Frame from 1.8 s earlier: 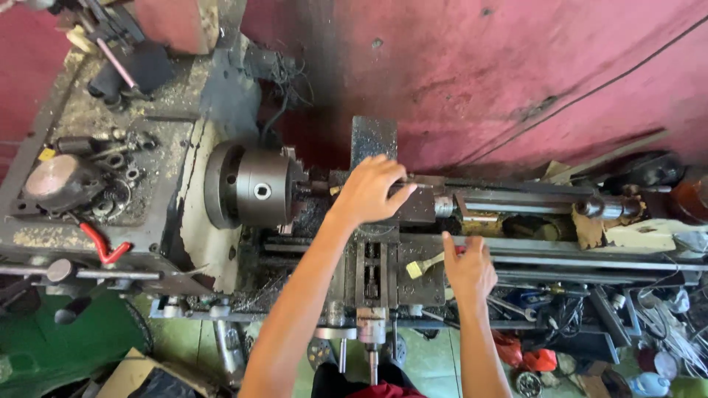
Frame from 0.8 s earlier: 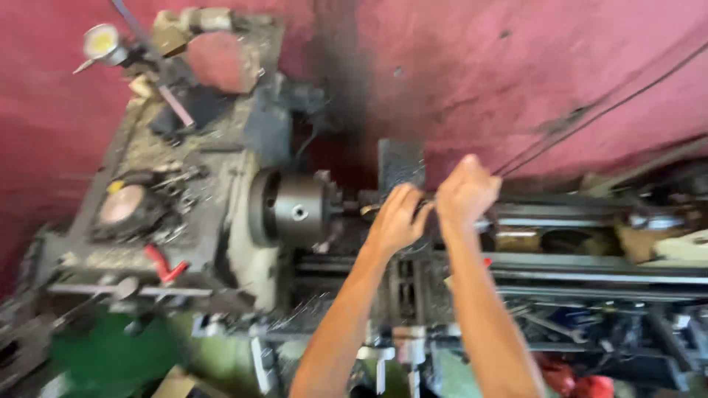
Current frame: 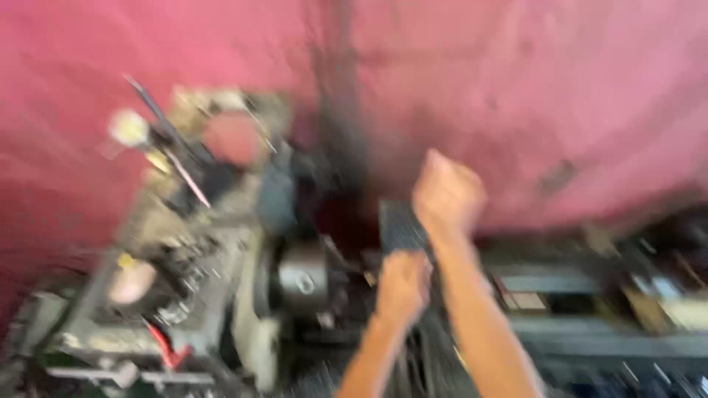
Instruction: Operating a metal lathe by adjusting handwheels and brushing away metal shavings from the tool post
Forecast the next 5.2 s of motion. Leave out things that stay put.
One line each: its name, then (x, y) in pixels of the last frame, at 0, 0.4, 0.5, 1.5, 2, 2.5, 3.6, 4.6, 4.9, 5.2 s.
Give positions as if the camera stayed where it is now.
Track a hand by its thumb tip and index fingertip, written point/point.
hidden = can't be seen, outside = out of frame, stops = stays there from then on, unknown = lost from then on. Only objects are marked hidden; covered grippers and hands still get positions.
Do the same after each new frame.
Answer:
small paintbrush with red-tipped handle: (459, 281) (459, 281) (459, 281) (459, 281) (459, 281) (459, 280) (484, 225) (421, 255) (429, 258) (422, 197)
steel tool post locking lever: (420, 186) (419, 178) (419, 178) (419, 178) (419, 178) (439, 189) hidden hidden (445, 198) hidden
left hand: (430, 264)/(427, 271) (424, 226)/(379, 191) (421, 238)/(377, 194) (402, 238)/(378, 191) (401, 241)/(379, 191) (449, 189)/(447, 179) (449, 179)/(459, 179) (442, 199)/(423, 213) (453, 189)/(427, 215) (378, 136)/(373, 149)
right hand: (438, 166)/(439, 175) (427, 192)/(422, 186) (421, 204)/(412, 197) (416, 197)/(419, 207) (445, 220)/(455, 225) (476, 273)/(469, 262) (492, 229)/(485, 221) (421, 257)/(421, 256) (442, 254)/(437, 254) (419, 182)/(415, 182)

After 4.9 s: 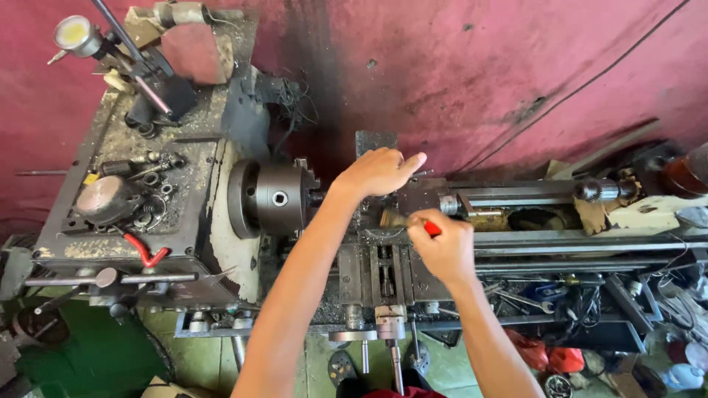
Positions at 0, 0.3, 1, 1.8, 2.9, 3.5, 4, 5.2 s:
small paintbrush with red-tipped handle: (403, 221) (393, 164) (380, 151) (441, 172) (413, 202) (409, 227) (417, 234) (449, 258)
left hand: (422, 158)/(401, 188) (353, 111)/(349, 126) (325, 162)/(314, 167) (324, 161)/(315, 165) (323, 161)/(312, 166) (322, 162)/(312, 166) (322, 165)/(312, 170) (321, 162)/(311, 172)
right hand: (415, 222)/(411, 222) (392, 155)/(389, 157) (374, 141)/(386, 145) (446, 160)/(445, 167) (415, 215)/(409, 205) (417, 250)/(405, 232) (422, 244)/(416, 236) (444, 260)/(439, 258)

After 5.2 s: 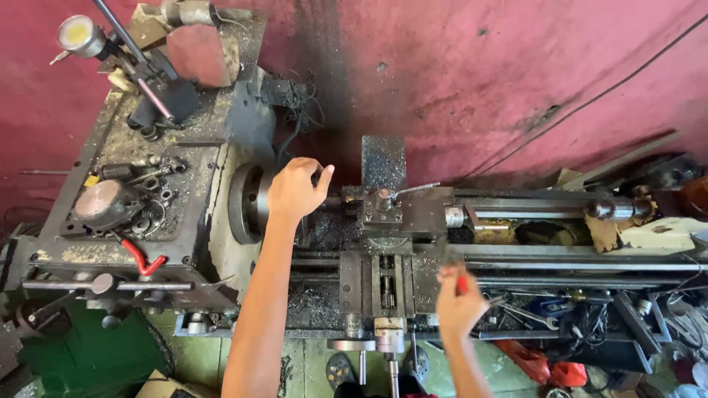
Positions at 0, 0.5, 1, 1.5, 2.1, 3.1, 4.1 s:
small paintbrush with red-tipped handle: (457, 272) (396, 263) (363, 269) (388, 271) (343, 272) (351, 230) (345, 239)
right hand: (452, 273)/(447, 270) (408, 290)/(403, 273) (381, 310)/(369, 289) (374, 307)/(386, 264) (352, 297)/(347, 273) (339, 217)/(353, 226) (331, 228)/(348, 235)

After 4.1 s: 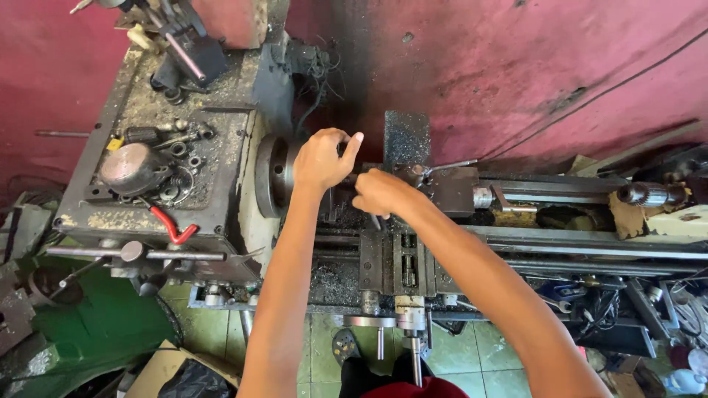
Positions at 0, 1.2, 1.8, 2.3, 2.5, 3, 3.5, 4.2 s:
left hand: (360, 138)/(350, 144) (353, 129)/(346, 138) (354, 131)/(346, 139) (356, 132)/(348, 140) (357, 132)/(350, 139) (348, 129)/(346, 141) (347, 128)/(346, 143) (335, 122)/(350, 132)
right hand: (359, 206)/(376, 214) (370, 184)/(383, 191) (366, 184)/(381, 191) (362, 180)/(374, 186) (357, 174)/(370, 180) (361, 177)/(371, 183) (358, 183)/(368, 187) (357, 172)/(361, 176)

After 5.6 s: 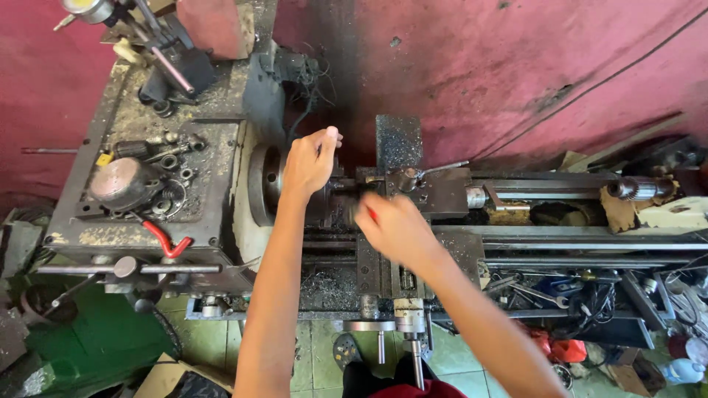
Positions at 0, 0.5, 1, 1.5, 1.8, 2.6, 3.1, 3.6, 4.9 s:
small paintbrush with red-tipped handle: (361, 210) (432, 226) (388, 230) (390, 234) (380, 234) (441, 207) (441, 219) (421, 244) (385, 231)
left hand: (332, 129)/(342, 140) (338, 132)/(343, 145) (337, 132)/(344, 144) (339, 134)/(344, 145) (338, 133)/(345, 145) (340, 134)/(344, 146) (340, 135)/(344, 148) (344, 138)/(344, 149) (346, 138)/(343, 148)
right hand: (359, 213)/(364, 219) (441, 245)/(432, 232) (398, 241)/(386, 233) (410, 249)/(401, 241) (401, 247)/(390, 242) (467, 204)/(458, 204) (460, 234)/(450, 225) (448, 248)/(438, 245) (405, 250)/(392, 247)

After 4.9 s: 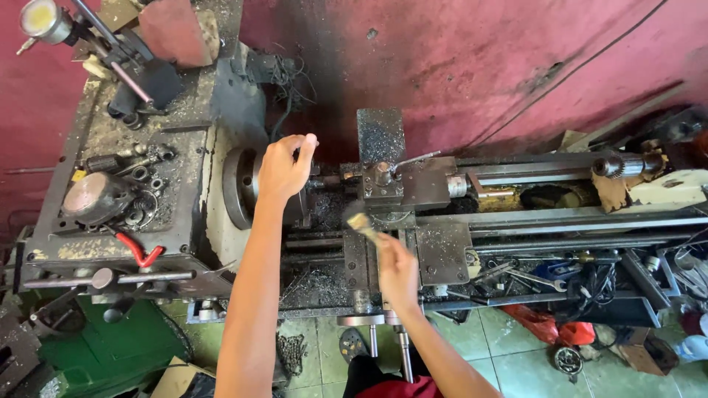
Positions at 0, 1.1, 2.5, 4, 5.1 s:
small paintbrush with red-tipped handle: (364, 227) (429, 234) (358, 255) (399, 251) (355, 249)
right hand: (385, 245)/(372, 242) (425, 242)/(428, 234) (357, 264)/(356, 253) (396, 257)/(396, 250) (350, 255)/(356, 253)

